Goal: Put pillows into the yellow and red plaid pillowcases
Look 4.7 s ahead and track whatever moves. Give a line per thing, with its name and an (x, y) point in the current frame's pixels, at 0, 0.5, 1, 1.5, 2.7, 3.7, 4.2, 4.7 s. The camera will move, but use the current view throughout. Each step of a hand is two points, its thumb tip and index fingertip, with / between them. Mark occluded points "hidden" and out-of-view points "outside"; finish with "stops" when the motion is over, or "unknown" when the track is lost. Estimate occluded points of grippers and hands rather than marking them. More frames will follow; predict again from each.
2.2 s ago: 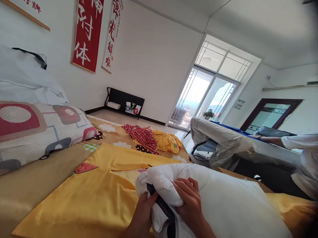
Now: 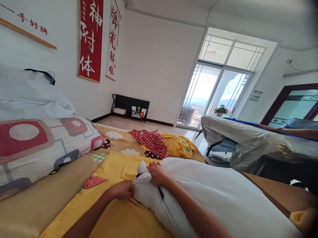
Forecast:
white pillow: (214, 198) (208, 198) (203, 195) (203, 203) (207, 202) (216, 198) (214, 192) (214, 190)
yellow pillowcase with carrot print: (119, 202) (117, 193) (116, 196) (121, 200) (126, 198) (147, 227) (153, 222) (152, 226)
left hand: (132, 193)/(132, 195) (134, 174)/(133, 170) (132, 165)/(132, 164) (136, 168)/(135, 169) (148, 164)/(145, 166) (133, 187)/(137, 187) (140, 206)/(145, 195) (139, 195)/(143, 187)
right hand: (152, 178)/(148, 174) (151, 179)/(148, 174) (136, 182)/(135, 180) (140, 179)/(138, 171) (143, 182)/(142, 179) (160, 178)/(149, 169) (158, 166)/(152, 166) (157, 162)/(155, 163)

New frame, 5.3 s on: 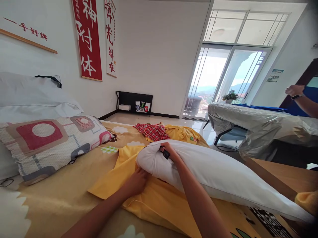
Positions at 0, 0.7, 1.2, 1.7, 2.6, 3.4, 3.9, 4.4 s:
white pillow: (211, 173) (213, 179) (214, 183) (214, 180) (215, 173) (219, 191) (217, 194) (217, 190)
yellow pillowcase with carrot print: (149, 195) (146, 202) (142, 207) (134, 201) (147, 205) (148, 202) (150, 204) (139, 197)
left hand: (146, 183)/(148, 179) (143, 191)/(142, 190) (151, 188)/(149, 187) (148, 189)/(146, 187) (162, 213)/(156, 207) (169, 187)/(164, 190) (174, 189)/(168, 185) (161, 169)/(162, 170)

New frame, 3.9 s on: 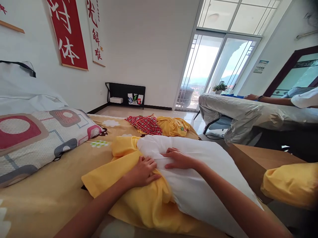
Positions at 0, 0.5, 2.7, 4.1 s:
yellow pillowcase with carrot print: (139, 192) (128, 187) (127, 170) (124, 173)
left hand: (163, 177)/(157, 173) (149, 159)/(151, 160) (171, 149)/(173, 147) (116, 141)/(116, 135)
right hand: (165, 165)/(161, 157) (156, 149)/(159, 144) (173, 145)/(172, 146) (182, 148)/(180, 149)

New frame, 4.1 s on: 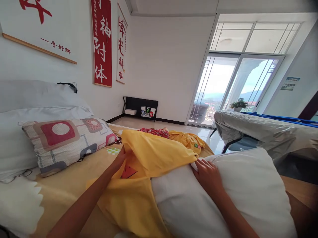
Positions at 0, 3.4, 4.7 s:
white pillow: (216, 195) (225, 193) (225, 193)
yellow pillowcase with carrot print: (137, 182) (148, 183) (152, 182)
left hand: (132, 149)/(133, 144) (139, 154)/(136, 152) (135, 181)/(132, 174)
right hand: (196, 165)/(193, 166) (145, 167)/(140, 155) (167, 158)/(169, 156)

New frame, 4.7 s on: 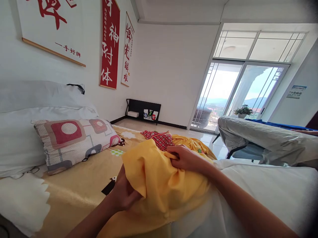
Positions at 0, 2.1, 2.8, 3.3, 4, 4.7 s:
white pillow: (238, 202) (230, 196) (203, 191) (204, 189) (195, 189) (194, 188)
yellow pillowcase with carrot print: (159, 185) (150, 162) (146, 174) (148, 173) (141, 177) (144, 173)
left hand: (143, 183)/(139, 177) (129, 140)/(127, 139) (160, 213)/(165, 196) (171, 215)/(168, 213) (159, 220)/(159, 223) (168, 202)/(167, 214)
right hand: (174, 162)/(176, 160) (196, 156)/(196, 157) (195, 213)/(185, 191) (185, 180)/(178, 178) (175, 198)/(170, 182) (169, 183)/(167, 184)

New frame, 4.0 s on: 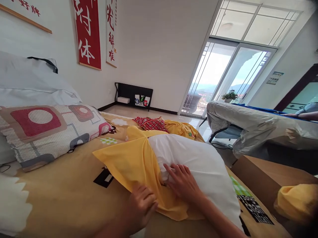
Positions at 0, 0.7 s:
left hand: (155, 204)/(154, 205) (163, 185)/(162, 196)
right hand: (169, 180)/(165, 167) (164, 168)/(161, 168)

